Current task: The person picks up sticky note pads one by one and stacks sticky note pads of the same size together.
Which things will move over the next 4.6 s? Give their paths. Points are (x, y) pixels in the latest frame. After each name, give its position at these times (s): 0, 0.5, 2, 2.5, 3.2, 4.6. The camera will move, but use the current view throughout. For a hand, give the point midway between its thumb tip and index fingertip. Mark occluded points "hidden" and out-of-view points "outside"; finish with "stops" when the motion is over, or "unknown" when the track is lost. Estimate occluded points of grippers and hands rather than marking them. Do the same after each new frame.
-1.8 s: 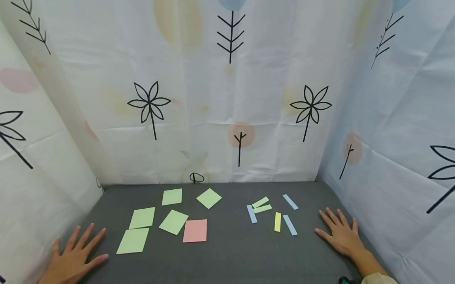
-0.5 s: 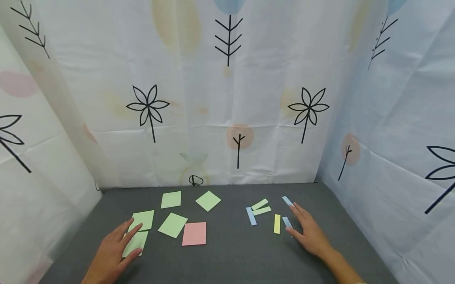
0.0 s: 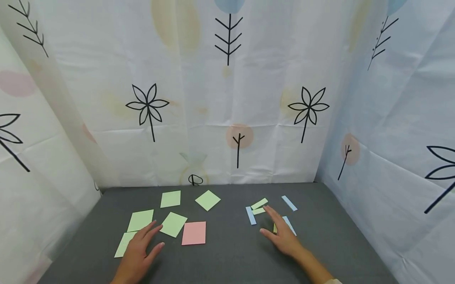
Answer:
pink square sticky note pad: (194, 233) (194, 233) (196, 232) (203, 231) stops
left hand: (161, 236) (177, 236) (186, 234) (193, 233) (196, 236) (188, 231)
right hand: (262, 220) (238, 223) (204, 228) (211, 227) (212, 225) (210, 234)

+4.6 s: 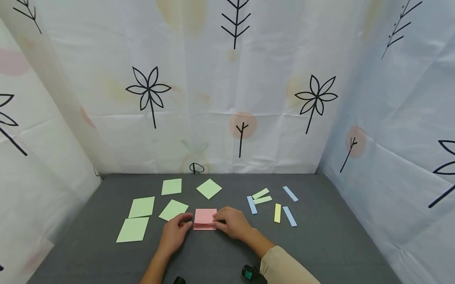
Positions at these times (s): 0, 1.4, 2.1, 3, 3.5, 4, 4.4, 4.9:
green square sticky note pad: (209, 189) (209, 189) (209, 189) (209, 189) (209, 190) (216, 191) (225, 197) (228, 201)
right hand: (212, 223) (213, 223) (214, 226) (214, 198) (211, 200) (217, 203) (224, 210) (226, 215)

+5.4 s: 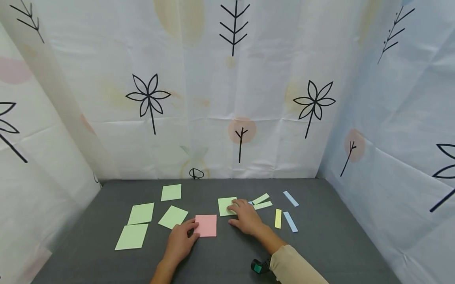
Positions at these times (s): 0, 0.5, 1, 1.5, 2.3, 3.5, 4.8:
right hand: (227, 217) (228, 214) (228, 213) (228, 211) (229, 209) (233, 202) (228, 201)

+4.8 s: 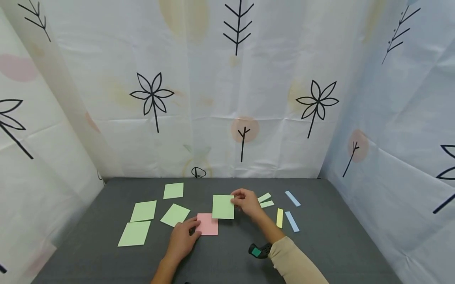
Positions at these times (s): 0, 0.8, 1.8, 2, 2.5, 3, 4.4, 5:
green square sticky note pad: (223, 207) (212, 221) (207, 223) stops
left hand: (199, 228) (198, 227) (199, 228) (199, 228) (199, 228) (199, 228) (190, 219) (178, 222)
right hand: (230, 200) (219, 215) (214, 217) (214, 217) (214, 216) (213, 221) (212, 226) (212, 226)

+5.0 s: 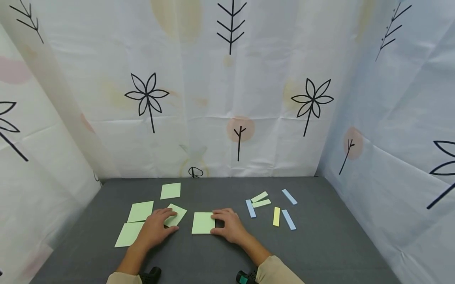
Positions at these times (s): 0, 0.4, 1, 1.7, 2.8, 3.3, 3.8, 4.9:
left hand: (175, 222) (168, 225) (165, 220) (164, 219) (169, 229) (169, 228) (167, 222) (163, 216)

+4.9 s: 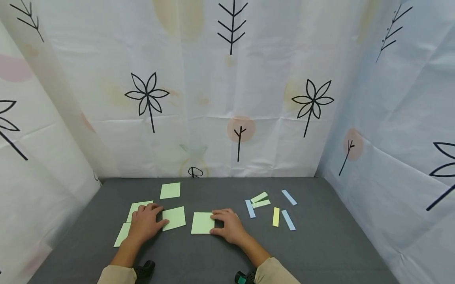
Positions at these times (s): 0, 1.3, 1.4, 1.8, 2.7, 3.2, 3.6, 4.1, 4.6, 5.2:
green square sticky note pad: (173, 219) (184, 215) (187, 217) (193, 222) (197, 222) (200, 222) (202, 222) stops
left hand: (163, 216) (172, 209) (175, 210) (181, 215) (191, 218) (193, 218) (196, 218) stops

